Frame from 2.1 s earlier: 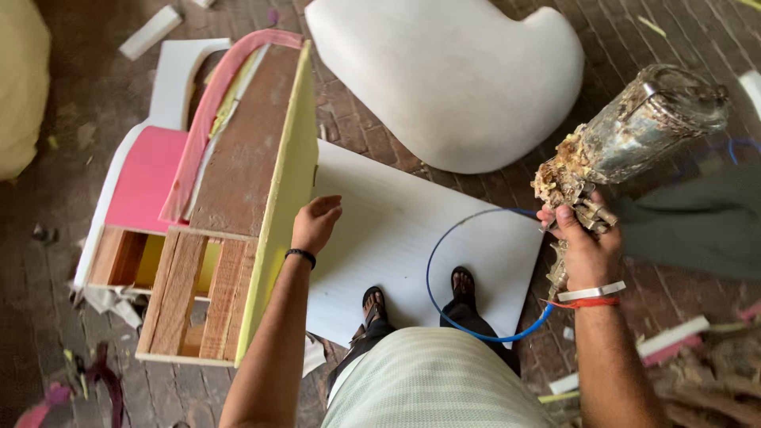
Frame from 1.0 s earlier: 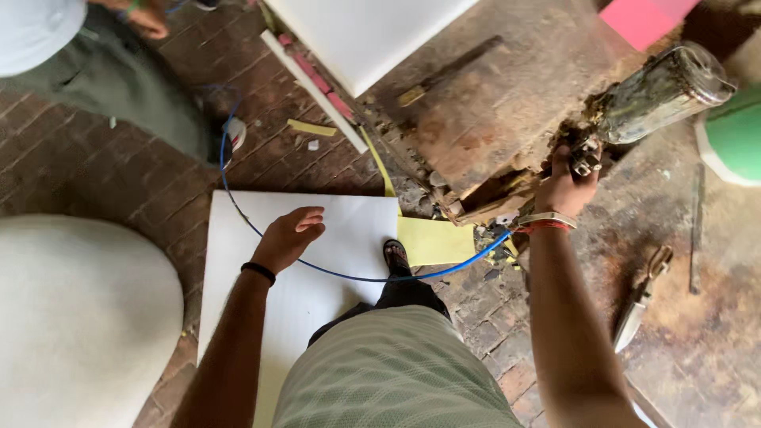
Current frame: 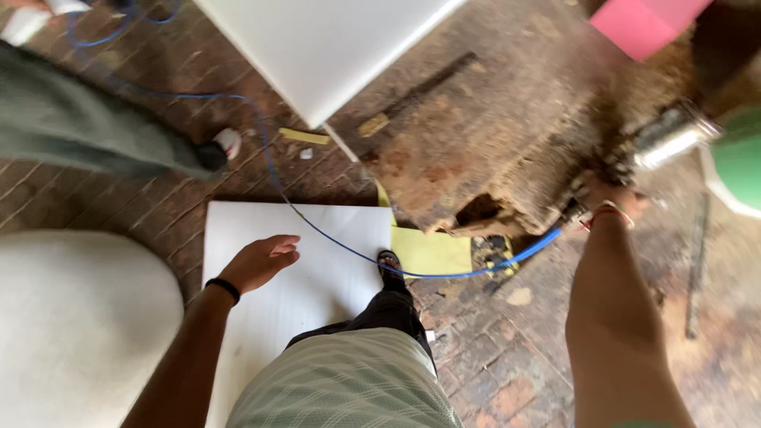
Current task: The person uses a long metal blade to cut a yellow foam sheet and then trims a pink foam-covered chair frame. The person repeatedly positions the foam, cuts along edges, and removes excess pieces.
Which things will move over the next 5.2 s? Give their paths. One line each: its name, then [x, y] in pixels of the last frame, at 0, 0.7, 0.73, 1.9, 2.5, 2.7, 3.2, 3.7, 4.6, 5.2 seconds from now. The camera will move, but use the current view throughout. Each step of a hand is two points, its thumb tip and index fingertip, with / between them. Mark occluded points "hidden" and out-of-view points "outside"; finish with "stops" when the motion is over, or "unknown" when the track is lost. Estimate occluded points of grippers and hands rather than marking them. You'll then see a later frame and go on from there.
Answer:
glue-crusted metal spray gun with blue hose: [652, 146] [644, 163] [644, 163] hidden hidden hidden hidden hidden hidden hidden
long metal blade: [697, 266] [697, 264] [696, 261] outside outside outside outside outside outside outside
left hand: [296, 256]/[297, 241] [365, 244]/[365, 229] [365, 243]/[365, 228] outside/[8, 282] outside outside outside outside outside outside
right hand: [587, 170]/[629, 181] [682, 316]/[704, 312] [690, 317]/[704, 312] [50, 254]/[57, 246] outside outside outside outside outside outside

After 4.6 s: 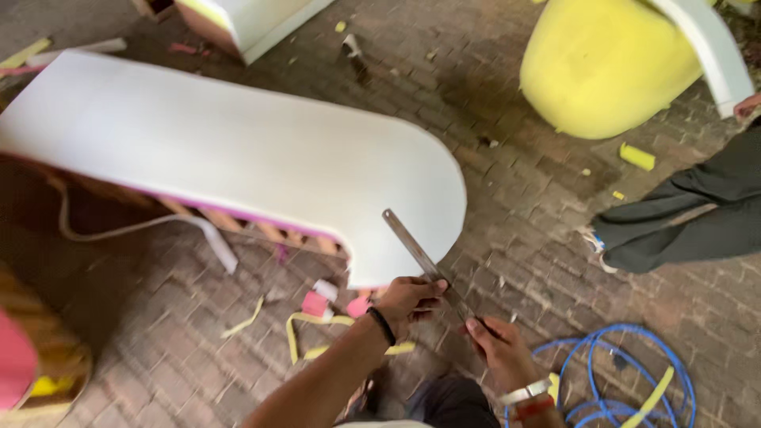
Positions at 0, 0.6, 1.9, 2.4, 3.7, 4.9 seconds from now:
long metal blade: [430, 270] [551, 63] outside outside outside outside
left hand: [442, 284]/[438, 291] [463, 88]/[467, 86] outside outside outside outside
right hand: [473, 321]/[465, 337] [586, 95]/[580, 108] outside outside outside outside

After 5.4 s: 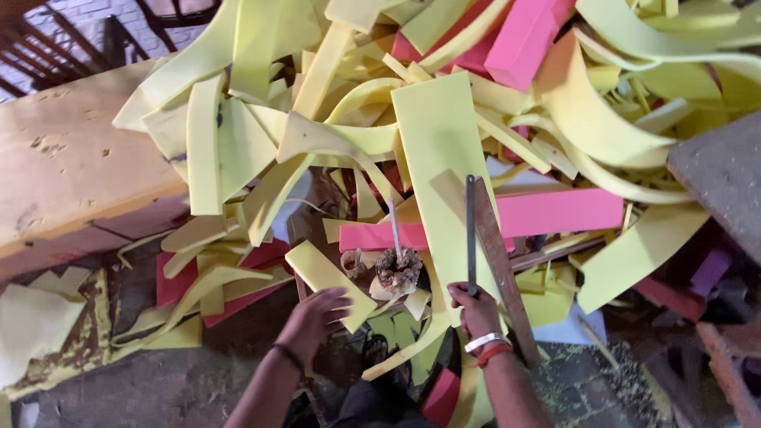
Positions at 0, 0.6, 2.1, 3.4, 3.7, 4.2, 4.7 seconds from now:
long metal blade: [471, 237] [509, 276] [534, 168] [295, 222] [262, 281] outside outside
long yellow foam sheet: [445, 178] [442, 196] [416, 140] [226, 373] outside outside outside
left hand: [333, 295]/[344, 291] [448, 231]/[431, 221] [385, 156]/[383, 138] outside outside outside outside
right hand: [453, 288]/[452, 288] [482, 327]/[481, 328] [486, 211]/[474, 211] [315, 299]/[331, 306] [291, 346]/[303, 347] outside outside

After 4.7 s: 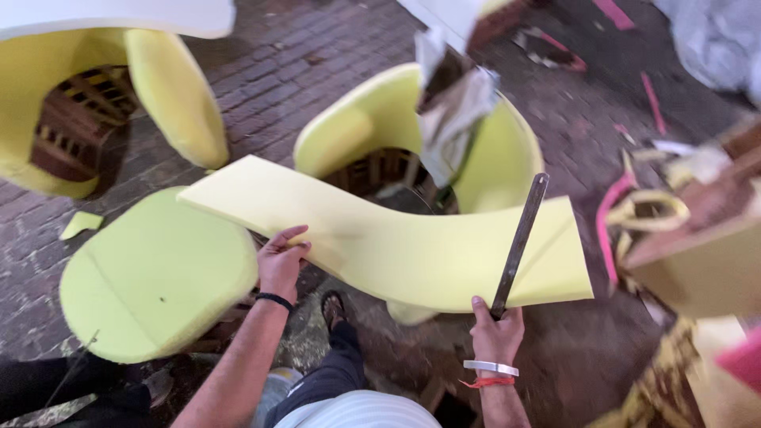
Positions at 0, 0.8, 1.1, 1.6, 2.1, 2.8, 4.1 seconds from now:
long metal blade: [520, 246] [363, 37] outside outside outside outside outside
long yellow foam sheet: [392, 252] [268, 83] [263, 16] outside outside outside outside
left hand: [309, 245]/[306, 228] [191, 88]/[189, 78] [192, 9]/outside outside outside outside outside
right hand: [477, 298]/[491, 295] [339, 86]/[346, 89] [334, 37]/[342, 41] outside outside outside outside

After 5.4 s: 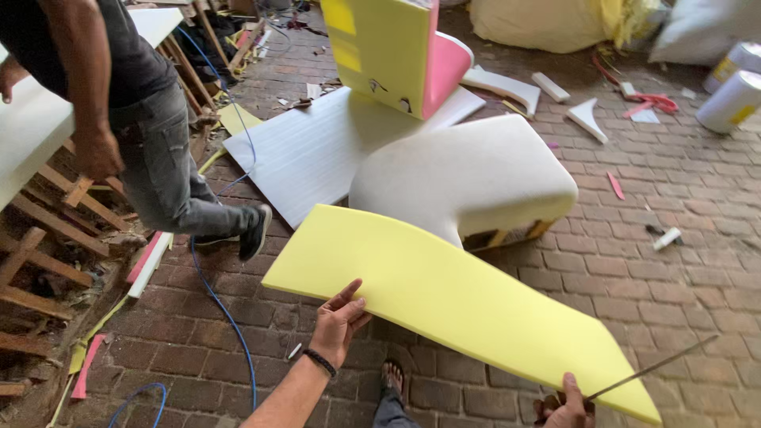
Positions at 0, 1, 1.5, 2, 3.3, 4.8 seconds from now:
long metal blade: [650, 369] [420, 40] [428, 1] [448, 21] outside [441, 30]
long yellow foam sheet: [464, 300] [336, 27] outside outside outside outside
left hand: [364, 300]/[362, 282] [266, 32]/[255, 30] outside outside outside [372, 8]/[372, 7]
right hand: [571, 374]/[571, 369] [390, 55]/[393, 54] [401, 16]/[400, 20] [438, 16]/[444, 17] outside [456, 17]/[454, 16]

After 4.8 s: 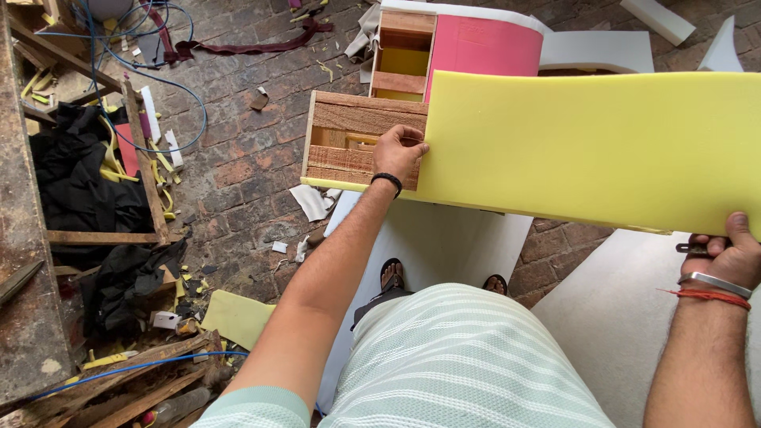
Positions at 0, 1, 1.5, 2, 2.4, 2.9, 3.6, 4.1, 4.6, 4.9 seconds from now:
long metal blade: [692, 248] [682, 244] [687, 249] [683, 252] [757, 249] outside outside outside outside [759, 232]
long yellow foam sheet: [606, 149] [602, 148] [604, 157] [607, 161] [617, 163] [636, 177] [630, 179] [614, 185] [623, 180] [614, 178]
left hand: [426, 146]/[419, 137] [423, 145]/[413, 144] [430, 148]/[421, 148] [430, 153]/[420, 153] [450, 167]/[460, 144] [470, 186]/[471, 147] [547, 204]/[547, 159] [583, 198]/[585, 156] [599, 198]/[601, 154] [637, 211]/[639, 167]
right hand: [737, 214]/[731, 215] [727, 208]/[720, 206] [731, 211]/[723, 211] [722, 210]/[722, 214] [716, 213]/[723, 214] [696, 225]/[707, 223] [695, 224]/[692, 230] [692, 236]/[698, 235] [684, 228]/[693, 225] [680, 228]/[682, 230]

